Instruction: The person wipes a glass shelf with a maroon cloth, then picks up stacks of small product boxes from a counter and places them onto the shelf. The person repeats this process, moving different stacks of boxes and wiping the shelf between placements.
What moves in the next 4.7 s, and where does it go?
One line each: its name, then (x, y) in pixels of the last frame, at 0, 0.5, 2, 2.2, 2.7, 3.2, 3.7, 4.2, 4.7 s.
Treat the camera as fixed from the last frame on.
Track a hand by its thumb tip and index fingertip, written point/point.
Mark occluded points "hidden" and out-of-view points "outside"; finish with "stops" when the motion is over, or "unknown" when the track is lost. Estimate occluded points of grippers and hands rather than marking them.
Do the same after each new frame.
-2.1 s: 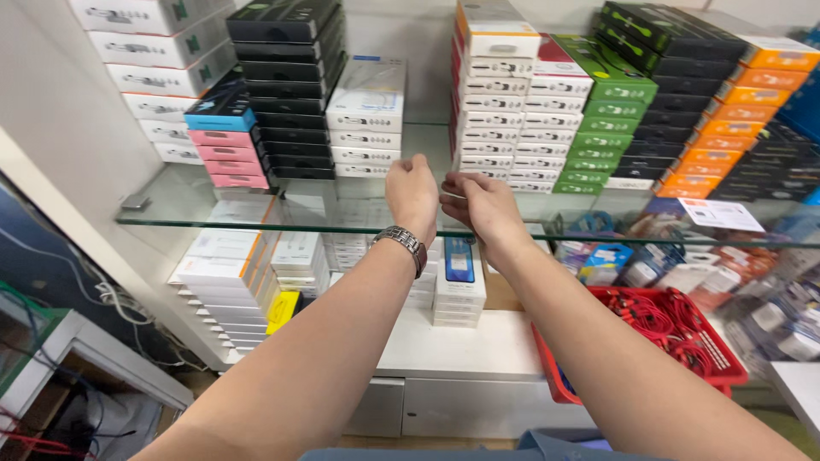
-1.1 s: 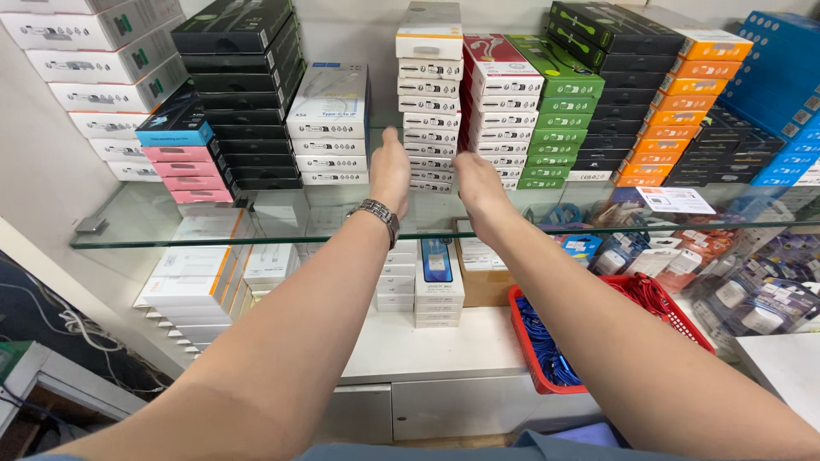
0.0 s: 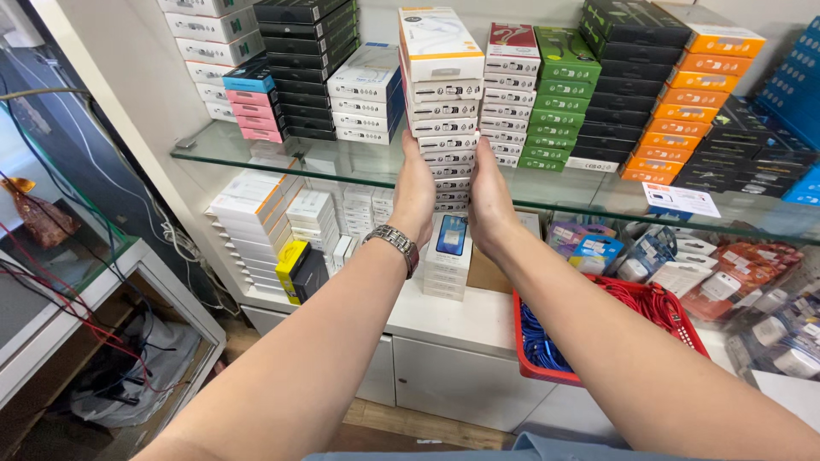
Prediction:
stack of white boxes with orange-trimmed top box: (443, 105) (479, 158) outside outside outside outside outside stops
left hand: (404, 132)/(439, 132) (425, 194)/(463, 183) outside outside outside outside outside outside (581, 294)/(603, 315)
right hand: (484, 142)/(453, 135) (523, 217)/(478, 197) outside outside outside outside outside outside (647, 307)/(618, 310)

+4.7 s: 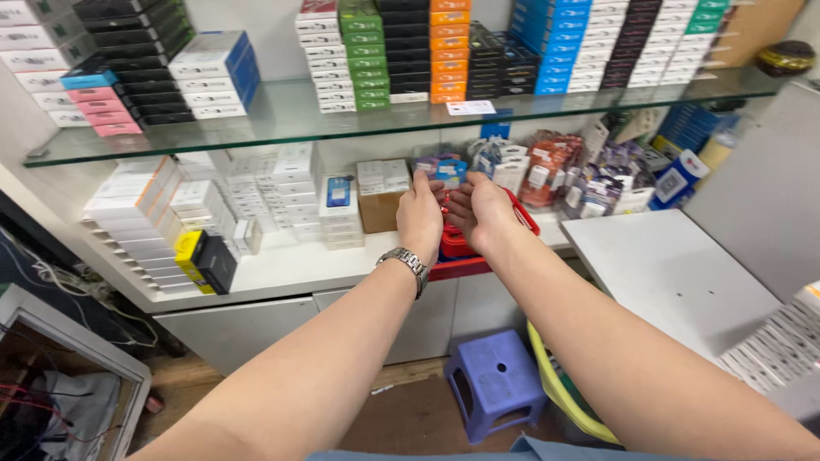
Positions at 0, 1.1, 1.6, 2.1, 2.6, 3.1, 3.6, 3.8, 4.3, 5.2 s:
stack of white boxes with red top box: (325, 54) (325, 54) (319, 51) (313, 57) (310, 62) (296, 75) (332, 94) (394, 116) (626, 182) (740, 279)
left hand: (418, 170)/(444, 187) (316, 91)/(314, 94) (296, 87)/(309, 100) (283, 59)/(320, 70) (284, 48)/(324, 55) (269, 67)/(317, 71) (298, 85)/(353, 88) (360, 104)/(415, 107) (583, 163)/(639, 184) (712, 258)/(738, 294)
right hand: (471, 174)/(459, 186) (349, 101)/(346, 105) (340, 96)/(339, 105) (343, 56)/(320, 67) (335, 54)/(316, 68) (320, 71)/(300, 85) (363, 88)/(333, 105) (425, 112)/(387, 126) (665, 190)/(608, 188) (754, 316)/(734, 308)

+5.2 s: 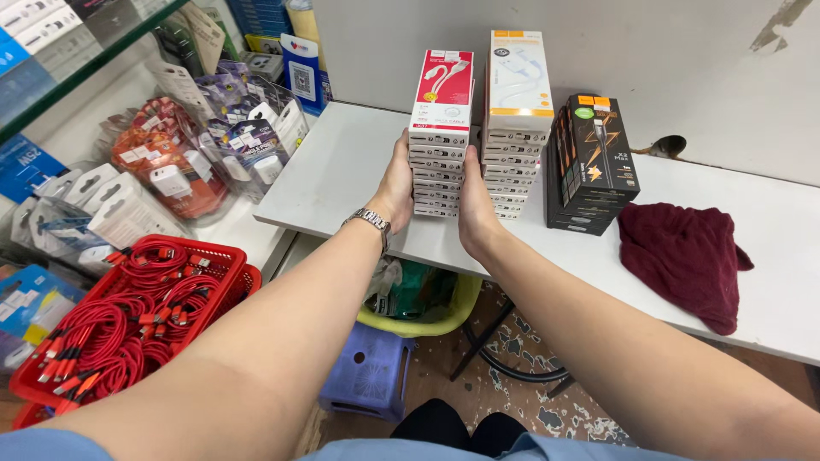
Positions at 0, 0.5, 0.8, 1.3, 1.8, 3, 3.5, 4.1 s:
maroon cloth: (683, 260) (683, 260) (683, 260) (683, 260) (683, 260) (672, 263) (655, 285) outside
left hand: (405, 130)/(445, 140) (407, 141)/(431, 147) (392, 157)/(410, 175) (254, 251)/(275, 251) (369, 248)/(370, 245) (620, 229)/(597, 227) (612, 212)/(584, 216) (283, 427)/(290, 403)
right hand: (473, 152)/(451, 152) (475, 161)/(462, 163) (459, 169)/(447, 179) (297, 206)/(289, 226) (388, 243)/(381, 233) (639, 273)/(654, 213) (636, 260)/(610, 230) outside/(325, 410)

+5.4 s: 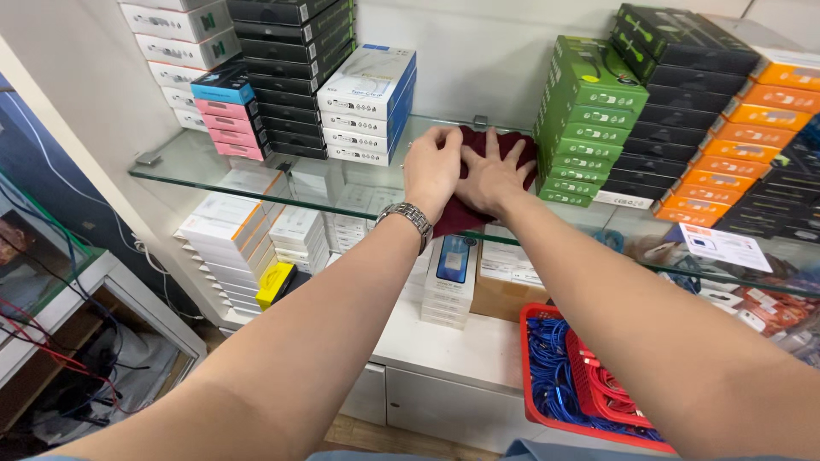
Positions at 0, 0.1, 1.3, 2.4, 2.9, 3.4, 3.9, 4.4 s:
maroon cloth: (479, 177) (478, 165) (453, 138) (401, 210) (321, 210) (359, 227) (490, 150) (469, 144)
left hand: (453, 132)/(452, 134) (452, 130)/(451, 132) (460, 133)/(443, 115) (392, 174)/(400, 172) (293, 186)/(301, 179) (351, 182)/(364, 179) (460, 165)/(459, 155) (447, 152)/(446, 149)
right hand: (442, 180)/(456, 145) (444, 168)/(457, 133) (437, 170)/(445, 130) (394, 237)/(403, 192) (308, 240)/(309, 199) (381, 224)/(388, 197) (468, 157)/(481, 130) (447, 158)/(454, 130)

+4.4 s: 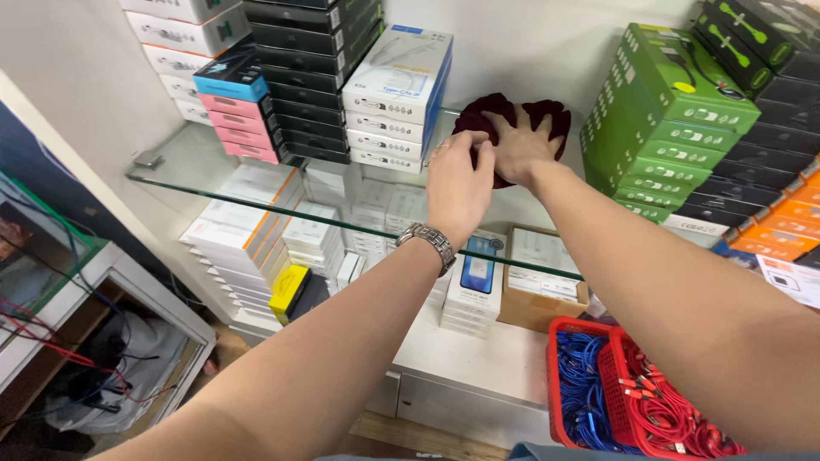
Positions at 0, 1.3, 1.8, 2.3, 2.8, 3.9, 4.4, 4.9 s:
maroon cloth: (510, 134) (487, 236) (463, 233) (377, 222) (332, 194) outside outside outside
left hand: (487, 144)/(484, 140) (445, 185)/(454, 187) (446, 200)/(453, 196) (274, 186)/(272, 167) (283, 182)/(293, 172) outside outside outside
right hand: (479, 146)/(486, 114) (463, 251)/(473, 217) (426, 253)/(447, 216) (346, 241)/(356, 209) (285, 239)/(287, 199) outside unknown

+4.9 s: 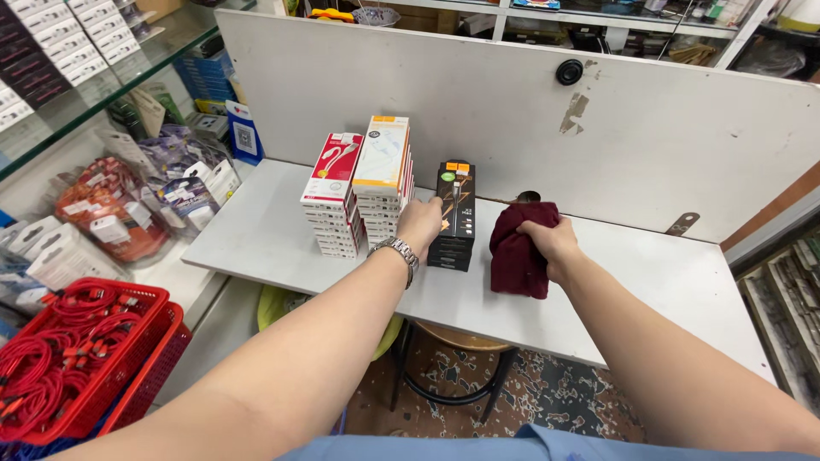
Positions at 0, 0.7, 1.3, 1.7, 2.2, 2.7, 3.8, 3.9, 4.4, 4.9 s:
maroon cloth: (521, 248) (528, 270) (528, 270) (528, 270) (526, 261) (486, 237) (549, 209) (562, 194) (551, 199) (554, 197)
black cable boxes with orange label: (454, 205) (471, 207) (569, 245) (568, 258) stops
black cable boxes with teal label: hidden (484, 231) (484, 231) (484, 231) (461, 219) (450, 222) (511, 221) (524, 226) (524, 240) (515, 257)
left hand: (438, 201)/(429, 212) (449, 215)/(452, 217) (564, 252)/(563, 248) (533, 219)/(523, 219) (434, 228)/(424, 239) (437, 226)/(439, 240) (513, 221)/(477, 233) (526, 234)/(481, 233) (522, 269)/(474, 245) (505, 291)/(462, 268)
right hand: (515, 229)/(542, 218) (489, 211)/(479, 222) (598, 253)/(589, 264) (569, 233)/(567, 218) (509, 268)/(504, 241) (479, 234)/(484, 218) (531, 202)/(525, 192) (546, 179)/(536, 173) (538, 182)/(523, 175) (523, 178)/(503, 174)

